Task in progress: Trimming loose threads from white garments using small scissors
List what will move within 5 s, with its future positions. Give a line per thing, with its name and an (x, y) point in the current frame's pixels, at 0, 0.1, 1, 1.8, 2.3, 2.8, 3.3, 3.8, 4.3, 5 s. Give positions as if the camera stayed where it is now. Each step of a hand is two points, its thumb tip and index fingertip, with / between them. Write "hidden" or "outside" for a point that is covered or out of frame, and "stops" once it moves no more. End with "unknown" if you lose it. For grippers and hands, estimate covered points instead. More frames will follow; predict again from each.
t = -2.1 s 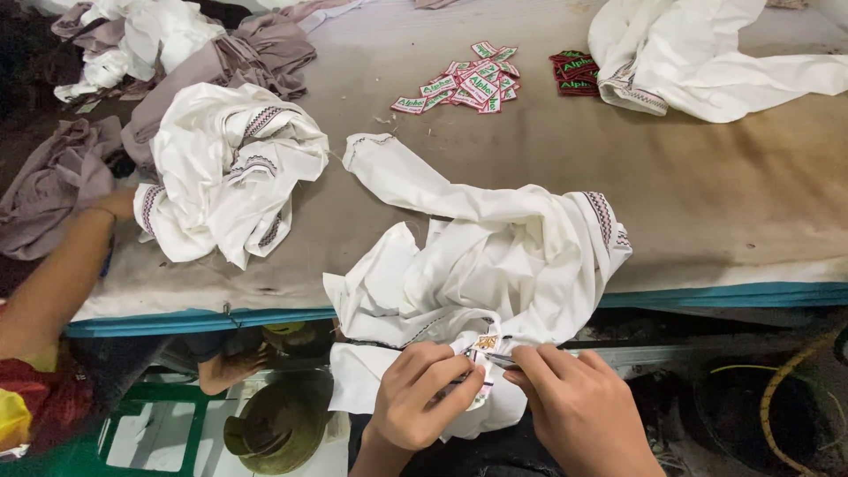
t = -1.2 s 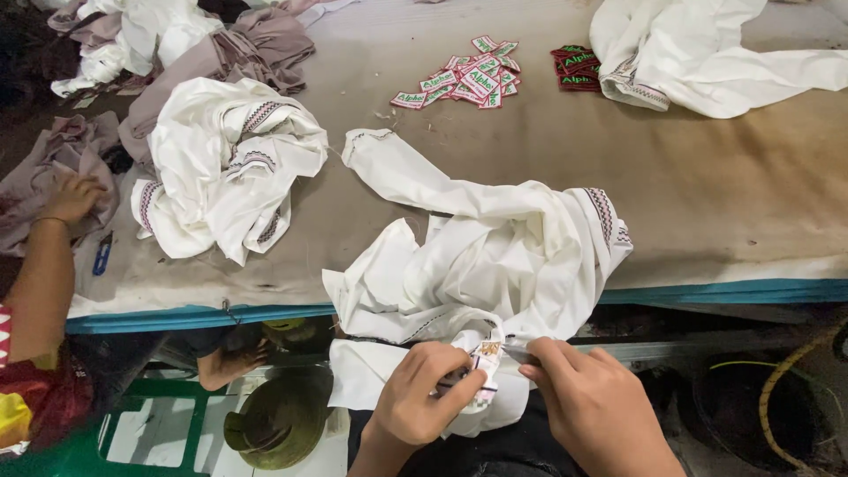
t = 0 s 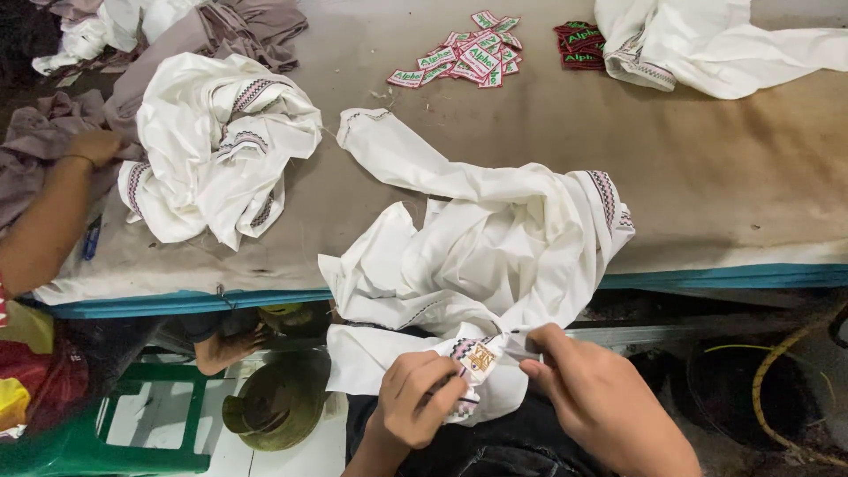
white shirt with embroidered trim: (474, 262) (474, 263) (469, 265) (458, 266) (454, 266) (461, 263) (462, 263) (465, 263) (456, 270) (461, 274)
small metal thread snips: (533, 350) (540, 356) (535, 349) (535, 363) (507, 368) (500, 368) (494, 363) (498, 358) (504, 355) (513, 353)
left hand: (460, 385)/(461, 377) (461, 383)/(459, 378) (455, 407)/(480, 356) (466, 372)/(470, 355) (464, 370)/(467, 403) (469, 370)/(473, 398) (466, 369)/(470, 396) (473, 369)/(475, 385) (458, 364)/(461, 400) (461, 366)/(460, 400)
right hand: (525, 369)/(536, 356) (503, 358)/(513, 360) (490, 339)/(503, 372) (493, 357)/(498, 378) (507, 381)/(514, 362) (500, 383)/(509, 361) (500, 376)/(502, 364) (499, 371)/(511, 366) (500, 375)/(513, 356) (507, 370)/(517, 358)

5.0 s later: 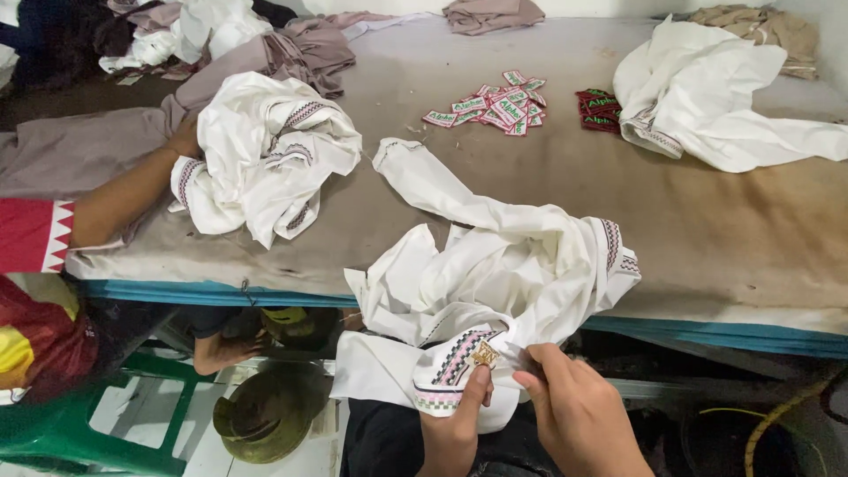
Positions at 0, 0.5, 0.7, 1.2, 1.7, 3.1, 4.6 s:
small metal thread snips: (529, 363) (503, 366) (523, 361) (548, 360) (548, 369) (507, 431) (475, 368)
left hand: (483, 367)/(479, 397) (477, 370)/(481, 394) (475, 372)/(479, 374) (485, 390)/(515, 366) (451, 359)/(462, 371) (465, 365)/(469, 364) (443, 369)/(457, 377)
right hand: (522, 377)/(532, 368) (508, 371)/(523, 382) (524, 368)/(534, 376) (515, 351)/(512, 365) (512, 356)/(505, 365) (477, 427)/(477, 415) (480, 380)/(491, 374)

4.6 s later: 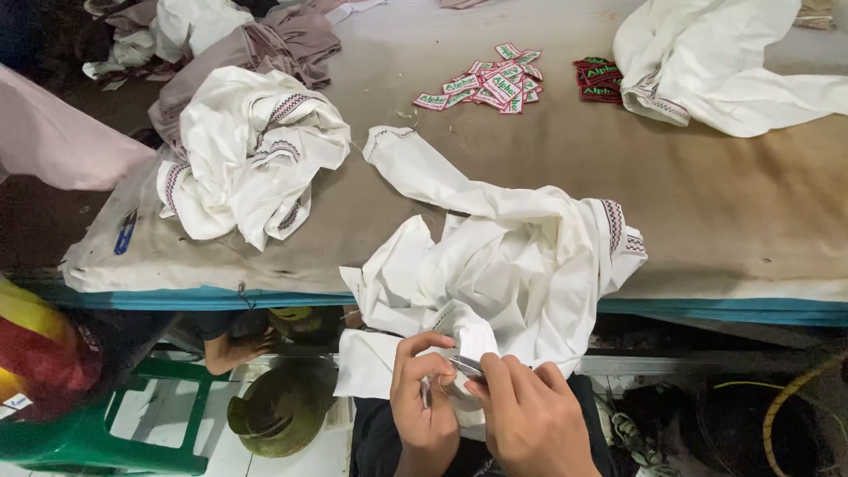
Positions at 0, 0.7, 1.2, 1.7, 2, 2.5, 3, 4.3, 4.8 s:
white shirt with embroidered trim: (488, 276) (488, 277) (492, 274) (488, 273) (488, 270) (484, 271) (484, 271) (468, 277) (460, 275)
small metal thread snips: (469, 367) (542, 360) (525, 347) (525, 351) (524, 375) (521, 389) (523, 407) (499, 427) (492, 437)
left hand: (435, 370)/(451, 376) (412, 365)/(423, 367) (390, 345)/(395, 350) (466, 381)/(469, 369) (459, 374)/(472, 359) (458, 363)/(466, 369) (434, 346)/(441, 357) (439, 384)/(451, 380) (427, 367)/(434, 359)
right hand: (473, 380)/(486, 372) (492, 354)/(481, 332) (490, 352)/(489, 365) (483, 355)/(477, 355) (481, 370)/(481, 363) (479, 364)/(481, 362) (492, 370)/(480, 375) (471, 381)/(466, 372) (471, 384)/(456, 381)

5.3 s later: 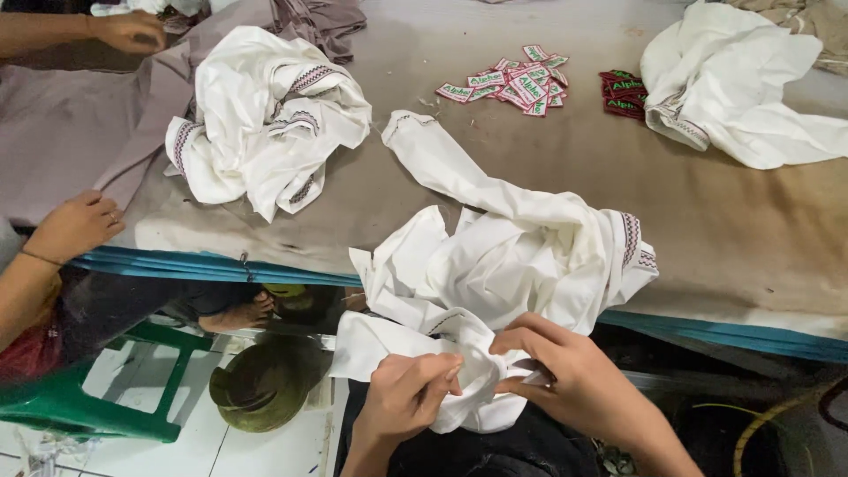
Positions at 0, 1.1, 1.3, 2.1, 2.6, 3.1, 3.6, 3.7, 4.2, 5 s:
white shirt with embroidered trim: (496, 273) (499, 286) (499, 284) (484, 249) (494, 244) (507, 258) (490, 252) (488, 253) (503, 264) (491, 269)
small metal thread snips: (537, 372) (545, 300) (540, 279) hidden hidden (658, 315) (653, 316) (648, 312) (657, 297) (659, 300)
left hand: (448, 375)/(459, 361) (330, 320)/(387, 351) (441, 332)/(430, 325) (442, 229)/(458, 221) (498, 261)/(511, 255) (408, 193)/(422, 191) (551, 323)/(633, 306) (597, 299)/(633, 300) (584, 317)/(597, 310) (366, 258)/(377, 252)
right hand: (495, 386)/(495, 355) (510, 295)/(514, 311) (504, 274)/(507, 288) (546, 284)/(549, 263) (530, 300)/(536, 275) (619, 294)/(608, 296) (601, 306)/(618, 332) (598, 313)/(604, 294) (614, 284)/(611, 304) (617, 293)/(618, 319)

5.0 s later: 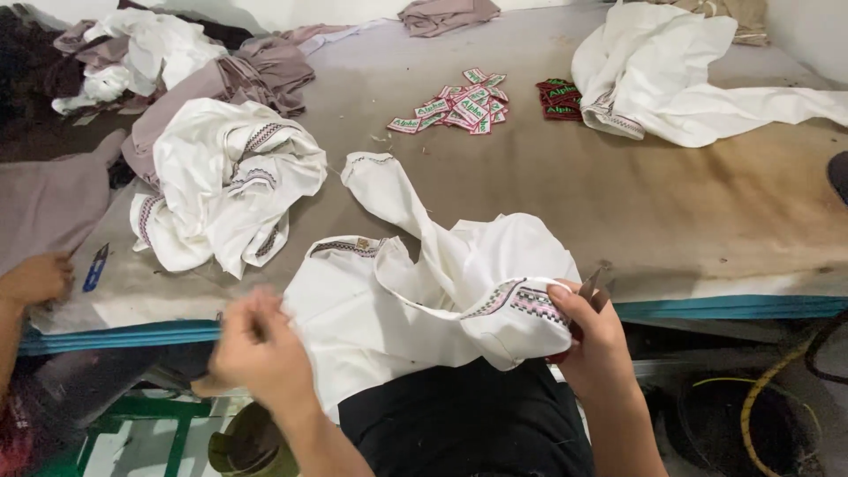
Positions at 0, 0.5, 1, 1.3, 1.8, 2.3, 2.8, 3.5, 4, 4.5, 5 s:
white shirt with embroidered trim: (437, 289) (444, 276) (443, 284) (423, 274) (427, 285) (433, 284) (434, 285) stops
small metal thread snips: (592, 291) (598, 296) (583, 289) (559, 294) (502, 332) (495, 335) (491, 335) (537, 326) (535, 333) (533, 329) (519, 316)
left hand: (313, 300)/(321, 293) (487, 306)/(501, 317) (496, 315)/(494, 331) (460, 280)/(467, 290) (459, 308)/(465, 317) (463, 318)/(473, 325) (462, 319)/(473, 327) (434, 323)/(449, 331) (496, 336)/(495, 319) (452, 337)/(477, 337) (453, 339)/(467, 337)
right hand: (554, 291)/(560, 317) (556, 295)/(550, 296) (536, 290)/(560, 315) (525, 298)/(556, 274) (498, 346)/(512, 330) (492, 353)/(507, 337) (493, 351)/(503, 344) (502, 328)/(504, 332) (497, 332)/(493, 338) (499, 337)/(494, 352) (489, 327)/(498, 341)

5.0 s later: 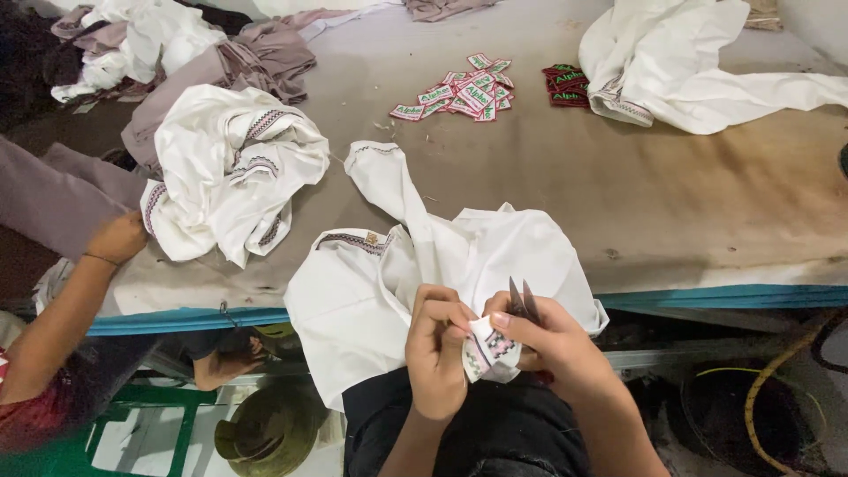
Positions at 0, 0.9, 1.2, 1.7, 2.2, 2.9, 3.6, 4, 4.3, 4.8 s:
white shirt with embroidered trim: (437, 278) (435, 281) (434, 281) (432, 279) (432, 276) (439, 273) (454, 273) stops
small metal thread snips: (522, 305) (494, 338) (492, 335) (495, 329) (526, 372) (582, 332) (568, 332) (520, 328) (510, 322) (516, 330)
left hand: (455, 327)/(469, 325) (463, 336)/(478, 335) (458, 331)/(475, 334) (459, 324)/(466, 329) (450, 329)/(459, 330) (514, 319)/(505, 302) (487, 320)/(505, 326) (483, 302)/(489, 303) (475, 311)/(492, 314) (466, 307)/(475, 314)
right hand: (491, 315)/(500, 329) (495, 346)/(503, 342) (501, 344)/(502, 347) (495, 348)/(504, 333) (513, 339)/(515, 315) (537, 314)/(532, 341) (523, 319)/(515, 318) (519, 348)/(531, 324) (515, 345)/(521, 321) (515, 345)/(528, 317)

